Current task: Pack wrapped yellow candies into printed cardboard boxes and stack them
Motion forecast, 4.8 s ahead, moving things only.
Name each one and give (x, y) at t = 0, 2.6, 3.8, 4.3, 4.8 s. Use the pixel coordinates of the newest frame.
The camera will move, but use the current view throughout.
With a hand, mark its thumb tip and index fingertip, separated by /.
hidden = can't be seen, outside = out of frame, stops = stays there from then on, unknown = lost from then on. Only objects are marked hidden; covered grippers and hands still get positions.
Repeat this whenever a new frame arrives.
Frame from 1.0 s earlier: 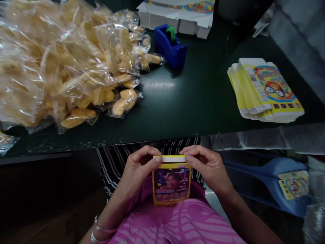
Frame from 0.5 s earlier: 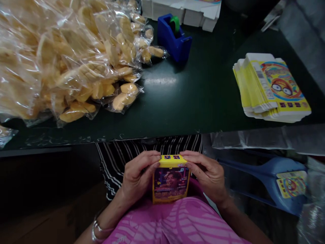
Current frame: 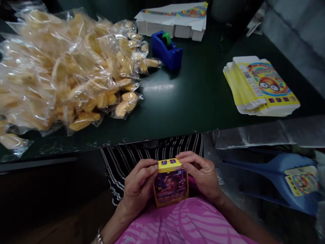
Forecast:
yellow printed candy box: (171, 183) hidden (172, 119) (175, 117) (145, 122)
right hand: (181, 163)/(179, 164) (171, 53)/(171, 56) (193, 129)/(191, 140) (182, 113)/(175, 121) (160, 129)/(170, 127)

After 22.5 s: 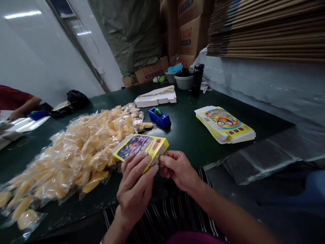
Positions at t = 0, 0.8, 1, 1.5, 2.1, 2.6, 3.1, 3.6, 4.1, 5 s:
yellow printed candy box: (142, 149) (140, 168) (158, 196) (169, 155) (183, 151) (187, 153) (191, 153) (190, 153) (188, 152) (184, 157)
wrapped yellow candy: hidden hidden hidden hidden (136, 163) (138, 162) (156, 152) (165, 156) (165, 152) hidden
wrapped yellow candy: (126, 151) (126, 151) (126, 151) (126, 151) (126, 151) (141, 146) (146, 146) (146, 146) (146, 146) (148, 152)
left hand: (149, 171)/(160, 169) (122, 164)/(118, 161) (145, 157)/(143, 155) (134, 160)/(137, 151) (133, 166)/(133, 163) (138, 150)/(137, 152) (152, 158)/(153, 154) (160, 155)/(164, 161) (161, 154)/(161, 144) (149, 156)/(148, 149)
right hand: (159, 157)/(163, 166) (179, 157)/(178, 157) (179, 164)/(162, 157) (178, 147)/(172, 144) (196, 163)/(185, 144) (199, 165)/(187, 145) (203, 166)/(191, 146) (205, 164)/(190, 146) (201, 164)/(189, 145) (197, 166)/(185, 149)

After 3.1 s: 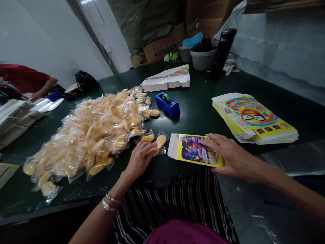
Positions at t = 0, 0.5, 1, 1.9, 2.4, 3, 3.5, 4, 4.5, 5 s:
yellow printed candy box: (199, 150) (198, 150) (197, 149) (191, 154) (193, 155) (198, 153) (197, 149) (198, 150) (202, 146) (202, 145)
wrapped yellow candy: (160, 142) (169, 148) (170, 144) hidden hidden hidden hidden hidden hidden hidden
wrapped yellow candy: (148, 138) (148, 138) (148, 138) (150, 144) (153, 143) (153, 143) (153, 143) (149, 141) (136, 150) (136, 150)
wrapped yellow candy: (119, 144) (119, 144) (119, 144) (119, 144) (119, 144) (119, 144) (147, 159) (156, 157) (156, 157) (161, 147)
left hand: (154, 151)/(156, 146) (164, 148)/(167, 155) (164, 148)/(165, 136) (152, 148)/(150, 140) (143, 150)/(143, 144) (121, 197)/(126, 178) (141, 158)/(147, 143) (154, 144)/(154, 137) (145, 141)/(148, 133) (133, 147)/(132, 151)
right hand: (211, 165)/(200, 141) (215, 164)/(200, 142) (210, 163)/(198, 141) (205, 165)/(193, 145) (206, 165)/(194, 145) (210, 163)/(198, 142) (210, 161)/(199, 141) (211, 168)/(200, 141) (213, 160)/(204, 137) (157, 147)/(147, 139)

